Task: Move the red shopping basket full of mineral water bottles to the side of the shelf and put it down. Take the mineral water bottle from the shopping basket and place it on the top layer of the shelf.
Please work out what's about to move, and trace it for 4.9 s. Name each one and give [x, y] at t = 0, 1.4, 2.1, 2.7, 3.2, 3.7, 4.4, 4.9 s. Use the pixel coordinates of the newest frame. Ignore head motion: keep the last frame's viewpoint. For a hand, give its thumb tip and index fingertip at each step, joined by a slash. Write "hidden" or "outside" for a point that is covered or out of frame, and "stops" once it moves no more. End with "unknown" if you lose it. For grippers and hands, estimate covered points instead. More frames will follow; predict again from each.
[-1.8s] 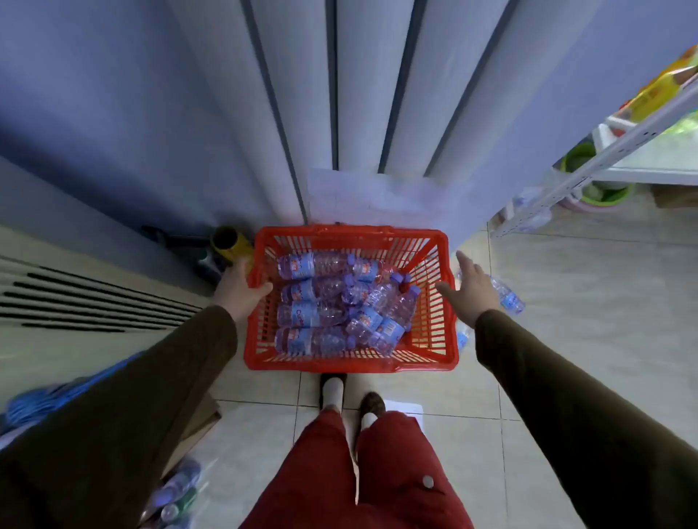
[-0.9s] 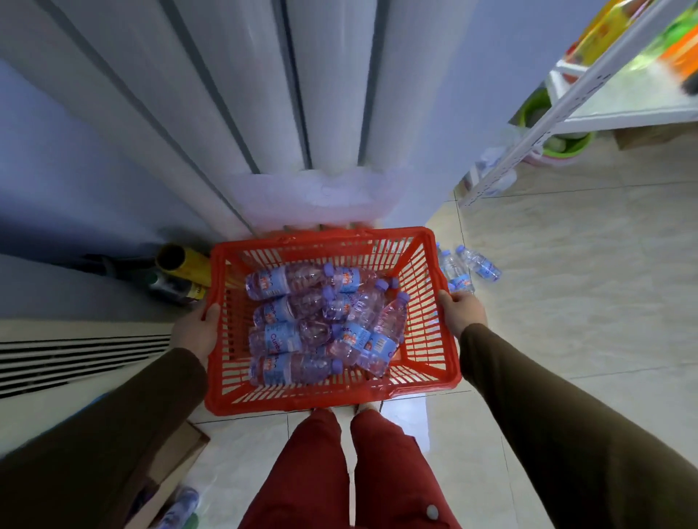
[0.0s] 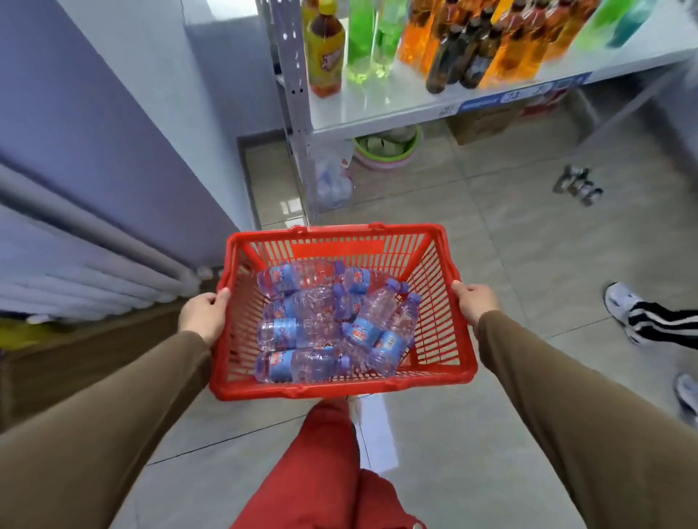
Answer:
red shopping basket: [342, 312] [414, 216] [408, 219] stops
water bottle with blue cap: [302, 332] [302, 332] [302, 332] [390, 238] [392, 227] [414, 145] outside outside
water bottle with blue cap: [371, 320] [371, 320] [371, 320] [415, 229] [418, 215] [438, 137] outside outside
left hand: [227, 289]/[227, 313] [356, 217]/[360, 228] [371, 215]/[360, 205] [384, 249]/[376, 234] [389, 242]/[379, 235] [416, 179]/[398, 178] outside outside
right hand: [451, 281]/[449, 301] [468, 186]/[466, 195] [441, 189]/[442, 178] [412, 208]/[425, 213] [414, 197]/[421, 191] [436, 110]/[437, 104] outside outside

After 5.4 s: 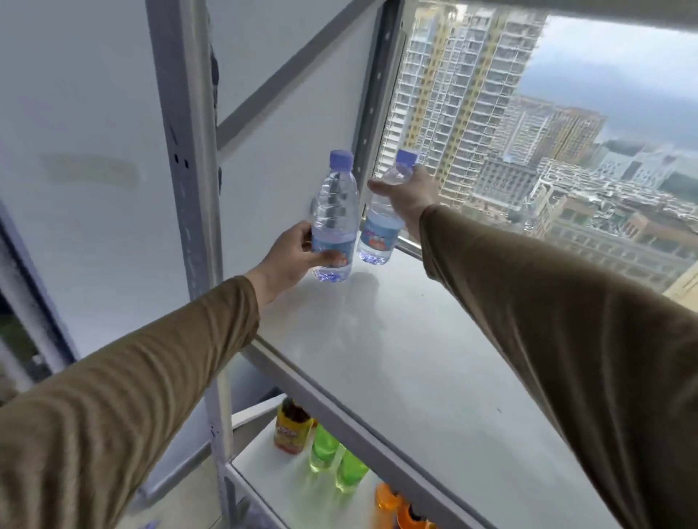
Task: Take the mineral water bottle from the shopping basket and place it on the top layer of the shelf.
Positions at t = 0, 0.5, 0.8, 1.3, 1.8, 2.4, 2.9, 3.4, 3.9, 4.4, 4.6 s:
water bottle with blue cap: [335, 218] [349, 214] [354, 212] [356, 211] [361, 207] stops
left hand: [346, 260]/[332, 235] [356, 247]/[344, 227] [361, 244]/[348, 226] [357, 239]/[352, 220] [341, 244]/[327, 211] [294, 347]/[302, 290] [199, 511]/[225, 447] outside outside outside outside
right hand: [364, 177]/[399, 167] [360, 179]/[392, 168] [384, 170]/[394, 169] [384, 173]/[387, 180] [397, 199]/[414, 198] [376, 355]/[407, 313] outside/[291, 506] outside outside outside outside

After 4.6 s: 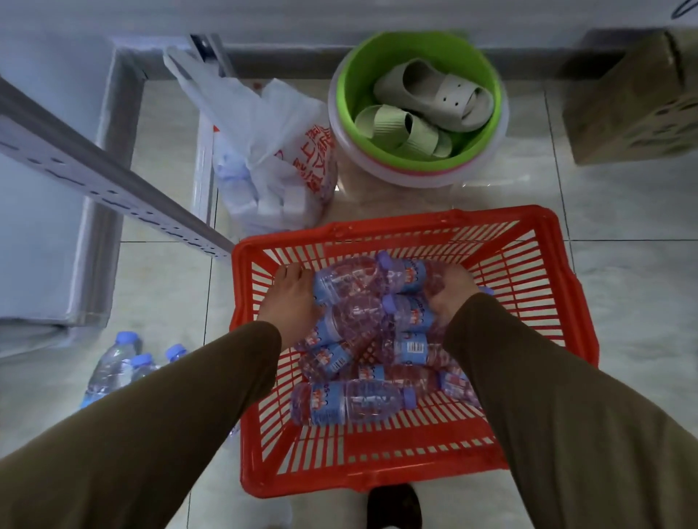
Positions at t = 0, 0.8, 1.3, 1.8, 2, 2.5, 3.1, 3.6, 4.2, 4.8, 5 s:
water bottle with blue cap: [419, 276] [436, 267] hidden hidden hidden hidden hidden hidden hidden hidden hidden
left hand: [326, 302]/[314, 267] [338, 338]/[322, 296] unknown
right hand: [432, 269]/[425, 266] [436, 241]/[449, 256] unknown

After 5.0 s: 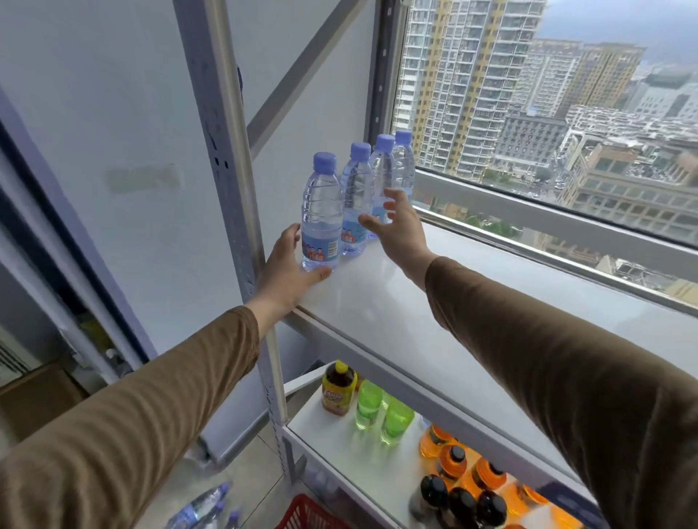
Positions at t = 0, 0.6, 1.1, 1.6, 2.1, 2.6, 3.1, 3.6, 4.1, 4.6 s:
water bottle with blue cap: outside outside outside outside outside outside outside [295, 487] [279, 373] [346, 288]
water bottle with blue cap: outside outside outside outside outside outside outside [341, 522] [354, 419] [444, 266]
left hand: [333, 267]/[302, 225] [290, 337]/[285, 282] [265, 473]/[277, 419] outside/[277, 512] outside outside outside [283, 525]/[291, 488] [272, 423]/[284, 377] [355, 330]/[351, 292]
right hand: [360, 216]/[383, 194] [330, 334]/[355, 296] [307, 493]/[316, 459] outside outside outside outside [330, 508]/[367, 504] [338, 406]/[387, 387] [419, 266]/[454, 249]

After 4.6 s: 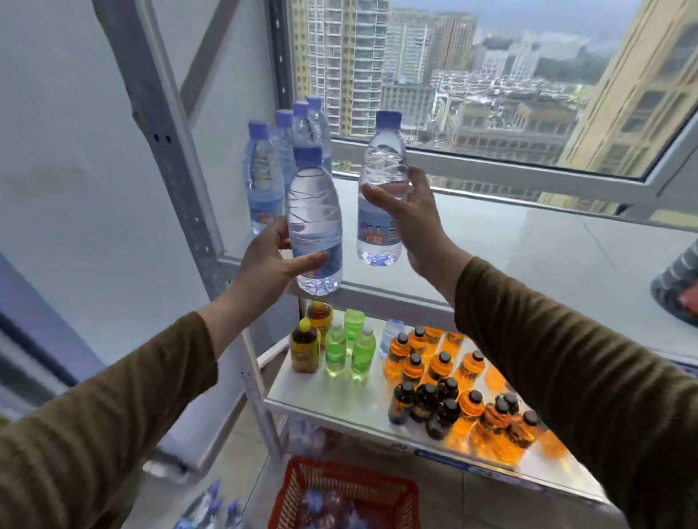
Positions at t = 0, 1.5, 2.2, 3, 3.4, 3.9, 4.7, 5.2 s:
water bottle with blue cap: [314, 221] [333, 165] [331, 162] [334, 173] stops
water bottle with blue cap: [382, 190] [352, 150] [353, 150] [354, 144] stops
left hand: [327, 257]/[316, 228] [347, 183]/[327, 167] [347, 184]/[322, 163] [326, 244]/[315, 208] [297, 297]/[293, 256] [246, 410]/[255, 364] outside/[303, 508] outside
right hand: [363, 195]/[384, 179] [347, 162]/[354, 145] [352, 165]/[355, 145] [367, 241]/[378, 209] [348, 304]/[358, 261] [302, 421]/[314, 380] outside/[356, 518] outside

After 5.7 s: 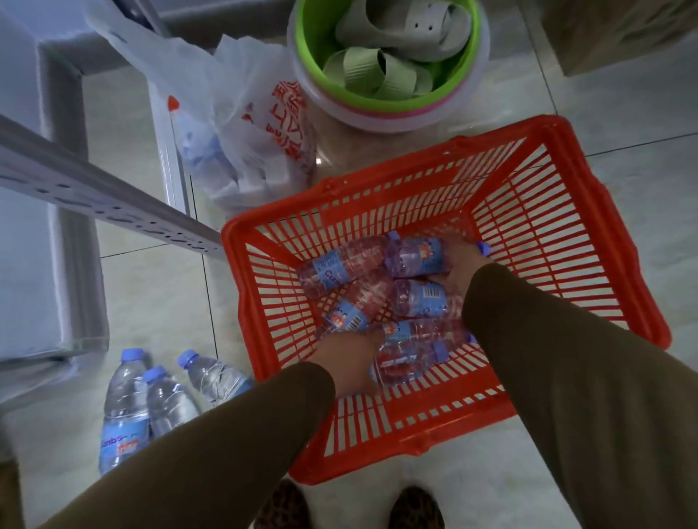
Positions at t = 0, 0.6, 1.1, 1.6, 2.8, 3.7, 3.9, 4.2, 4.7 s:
water bottle with blue cap: [401, 361] [380, 410] hidden hidden hidden hidden hidden hidden hidden
water bottle with blue cap: [433, 255] [554, 205] hidden hidden hidden hidden hidden hidden hidden
left hand: [378, 386]/[382, 333] [389, 452]/[349, 345] unknown
right hand: [435, 234]/[423, 245] [556, 161]/[587, 155] unknown

